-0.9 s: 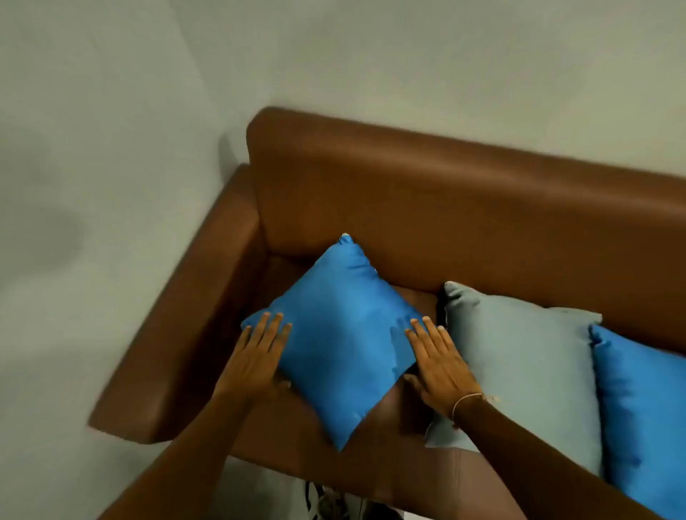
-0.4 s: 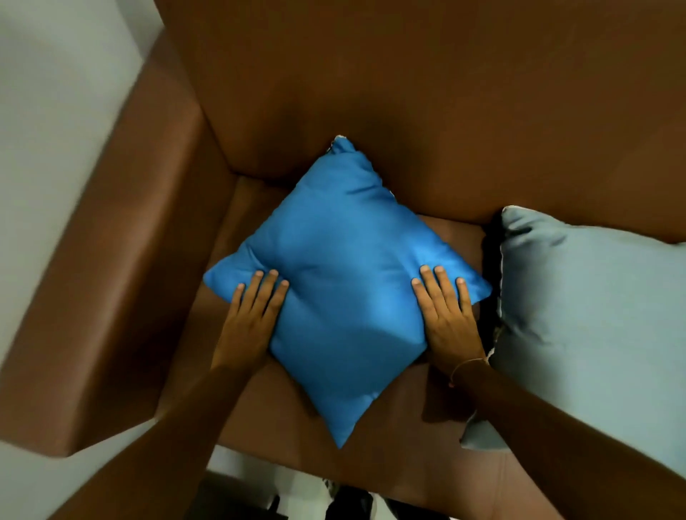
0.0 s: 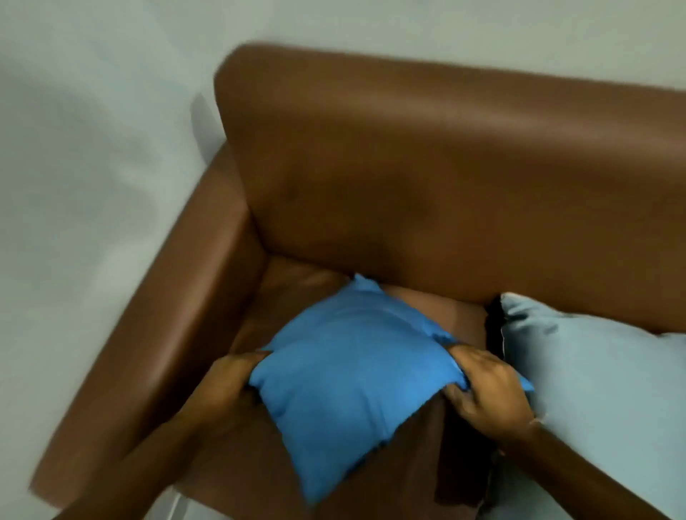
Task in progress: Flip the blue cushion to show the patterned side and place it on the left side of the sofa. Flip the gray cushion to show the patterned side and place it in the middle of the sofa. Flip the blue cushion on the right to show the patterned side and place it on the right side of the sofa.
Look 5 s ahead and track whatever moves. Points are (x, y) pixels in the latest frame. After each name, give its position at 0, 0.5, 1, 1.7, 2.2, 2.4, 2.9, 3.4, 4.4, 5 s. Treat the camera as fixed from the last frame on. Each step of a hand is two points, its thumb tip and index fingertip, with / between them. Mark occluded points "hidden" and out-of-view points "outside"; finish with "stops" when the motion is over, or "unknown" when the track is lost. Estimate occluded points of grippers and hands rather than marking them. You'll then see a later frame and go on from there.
blue cushion with navy patterned side: (354, 375) (336, 250) (312, 231) (305, 229) stops
gray cushion with cream floral side: (606, 413) (606, 413) (606, 413) (606, 413) (602, 444) (657, 460) (599, 301) (629, 315) stops
left hand: (276, 385)/(292, 358) (290, 277)/(264, 220) (269, 240)/(245, 174) (481, 416)/(549, 383) (538, 390)/(583, 384) (562, 391)/(604, 365) (576, 245)/(548, 262) outside outside outside
right hand: (440, 372)/(438, 358) (407, 239)/(434, 253) (372, 213)/(400, 219) outside outside outside outside outside outside outside

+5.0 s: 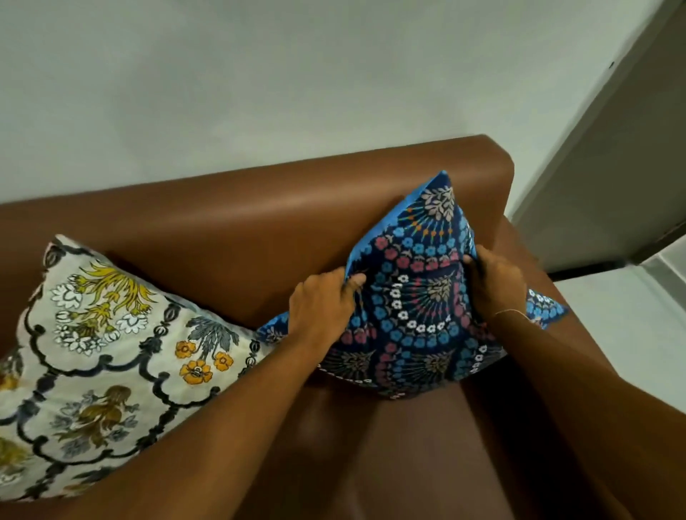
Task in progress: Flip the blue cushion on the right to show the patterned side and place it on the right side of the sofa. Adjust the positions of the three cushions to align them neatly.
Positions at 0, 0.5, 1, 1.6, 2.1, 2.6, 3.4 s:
gray cushion with cream floral side: (107, 391) (107, 391) (107, 391) (107, 391) (107, 391) (101, 406) (48, 390)
blue cushion with navy patterned side: (418, 300) (424, 320) stops
left hand: (363, 274)/(343, 294) (270, 269)/(255, 231) outside outside outside (46, 465)/(27, 362) (124, 423)/(72, 350)
right hand: (464, 255)/(469, 256) (475, 233)/(501, 214) outside outside outside (169, 409)/(198, 331) (208, 344)/(256, 267)

